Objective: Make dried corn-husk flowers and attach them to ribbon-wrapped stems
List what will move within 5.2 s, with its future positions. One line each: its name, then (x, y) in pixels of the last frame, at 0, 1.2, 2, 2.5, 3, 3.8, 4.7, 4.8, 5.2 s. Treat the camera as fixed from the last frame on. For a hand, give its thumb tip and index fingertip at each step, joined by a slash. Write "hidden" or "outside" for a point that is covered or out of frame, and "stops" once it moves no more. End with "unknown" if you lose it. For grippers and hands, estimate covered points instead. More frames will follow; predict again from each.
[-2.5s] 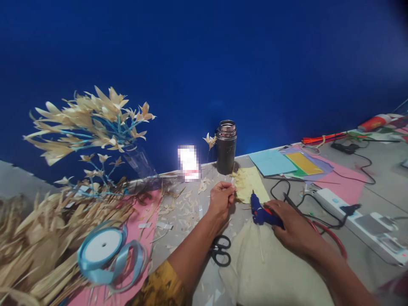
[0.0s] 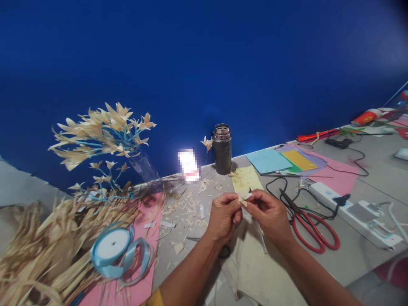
small corn-husk flower: (242, 201) (243, 200) (237, 211) (239, 210) (241, 210) (195, 214) (183, 213) stops
left hand: (245, 201)/(239, 201) (243, 203)/(238, 202) (240, 219)/(239, 223) (238, 213)/(237, 219) (239, 216)/(239, 208) (198, 216)/(199, 219) (186, 217)/(189, 221) stops
right hand: (243, 202)/(247, 204) (245, 204)/(246, 206) (247, 207)/(243, 205) (249, 202)/(245, 205) (244, 203)/(247, 213) (234, 199)/(240, 207) (202, 191)/(203, 185) (204, 190)/(205, 183) (205, 192)/(205, 186)

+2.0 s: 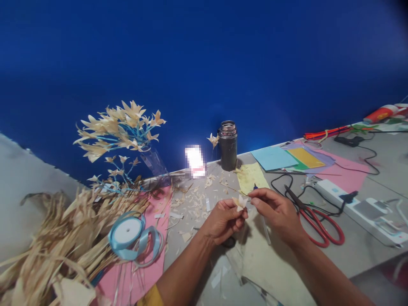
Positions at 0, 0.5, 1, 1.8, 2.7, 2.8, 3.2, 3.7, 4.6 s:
small corn-husk flower: (242, 203) (244, 202) (246, 203) (202, 205) (191, 205) stops
left hand: (245, 210)/(244, 214) (244, 205)/(242, 210) (244, 207)/(244, 201) (205, 207)/(206, 210) (194, 207)/(196, 211) stops
right hand: (252, 199)/(248, 197) (254, 194)/(250, 197) (249, 196)/(252, 206) (239, 192)/(245, 201) (207, 186)/(209, 180) (209, 184)/(210, 179) (211, 187)/(211, 181) (213, 189)/(213, 184) (214, 191)/(213, 184)

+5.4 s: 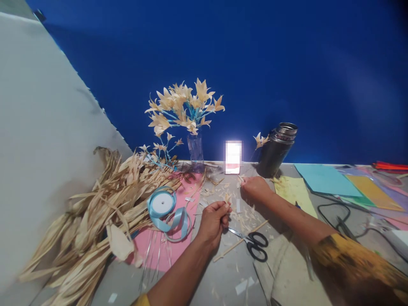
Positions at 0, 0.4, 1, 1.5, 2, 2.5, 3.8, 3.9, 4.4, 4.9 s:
blue hot glue gun: (298, 207) (298, 207) (298, 207) (313, 222) (346, 219) (325, 221) (324, 223) (324, 223) (318, 223) (313, 222)
small corn-husk flower: (228, 199) (232, 196) (273, 199) (281, 195) (282, 189) (282, 188) (280, 187) (280, 187) (283, 190) (283, 192)
corn-husk petal: (241, 179) (252, 205) (294, 230) (312, 224) (327, 219) (309, 226) (309, 226) (310, 226) (306, 225) (303, 224)
left hand: (232, 204)/(230, 208) (238, 202)/(232, 205) (281, 204)/(267, 203) (292, 195)/(281, 196) (288, 191)/(279, 192) (292, 191)/(278, 192) stops
right hand: (240, 192)/(240, 184) (256, 205)/(256, 213) (299, 229)/(289, 227) (317, 237)/(309, 221) (327, 227)/(321, 226) (312, 232)/(311, 236) (312, 233)/(313, 239) (313, 233)/(312, 239) (312, 233)/(310, 235) (309, 232)/(308, 237)

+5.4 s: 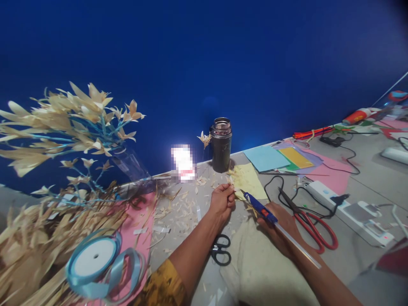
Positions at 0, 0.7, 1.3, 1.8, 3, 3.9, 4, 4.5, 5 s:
blue hot glue gun: (260, 209) (259, 203) (272, 208) (284, 214) stops
small corn-husk flower: (234, 185) (231, 182) (236, 185) (247, 189) (245, 191) stops
corn-husk petal: (254, 213) (270, 202) (246, 193) hidden hidden hidden hidden hidden hidden
left hand: (238, 185)/(230, 188) (237, 184)/(230, 187) (241, 187)/(235, 189) (248, 191)/(244, 194) (250, 192)/(248, 195) (245, 190)/(243, 192) stops
right hand: (257, 220)/(261, 220) (272, 208)/(264, 198) (244, 189)/(244, 194) (247, 182)/(246, 182) (245, 186)/(245, 186) (247, 190)/(247, 192) stops

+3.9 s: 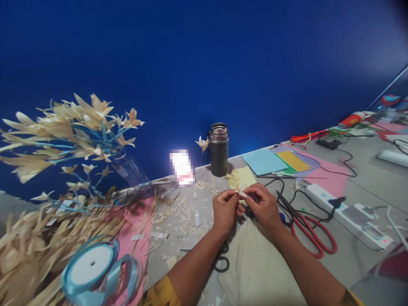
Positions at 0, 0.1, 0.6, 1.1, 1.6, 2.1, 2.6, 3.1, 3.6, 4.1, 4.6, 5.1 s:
small corn-husk flower: (241, 196) (241, 195) (241, 196) (241, 195) (243, 198) (248, 200) (243, 197) (205, 234) (182, 236) (182, 236) stops
left hand: (242, 194)/(241, 196) (243, 195)/(241, 195) (244, 193)/(241, 195) (242, 194)/(240, 196) (240, 196)/(240, 197) (250, 203)/(245, 197) (240, 196)/(241, 198) (202, 240)/(208, 238) (185, 243)/(191, 245) (182, 239)/(183, 246) (188, 241)/(188, 247) (186, 241)/(185, 249)
right hand: (244, 194)/(244, 196) (245, 194)/(245, 196) (243, 194)/(246, 198) (242, 195)/(243, 198) (248, 191)/(248, 199) (250, 189)/(251, 199) (254, 188)/(250, 197) (234, 213)/(238, 222) (203, 233)/(207, 236) (203, 243)/(206, 248) (204, 242)/(206, 245) (203, 247)/(206, 252)

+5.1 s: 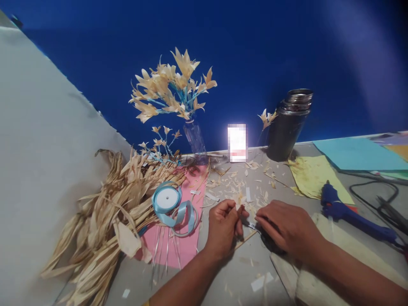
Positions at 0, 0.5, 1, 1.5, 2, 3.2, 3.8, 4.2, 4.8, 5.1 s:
small corn-husk flower: (240, 200) (242, 201) (243, 204) (254, 213) (259, 210) (261, 221) (253, 213) (252, 211) (260, 214) (259, 219)
left hand: (243, 204)/(239, 212) (248, 208)/(242, 211) (244, 208)/(246, 213) (252, 215)/(256, 221) (234, 198)/(233, 210) (257, 223)/(258, 225) (259, 222)/(251, 221) (257, 219)/(251, 225) (252, 213)/(249, 213) (258, 220)/(253, 219)
right hand: (258, 218)/(259, 224) (260, 215)/(260, 220) (259, 217)/(259, 222) (260, 216)/(264, 226) (262, 212)/(268, 223) (263, 206)/(267, 222) (257, 222)/(262, 224) (260, 216)/(261, 220) (266, 207)/(274, 217) (263, 211)/(271, 221)

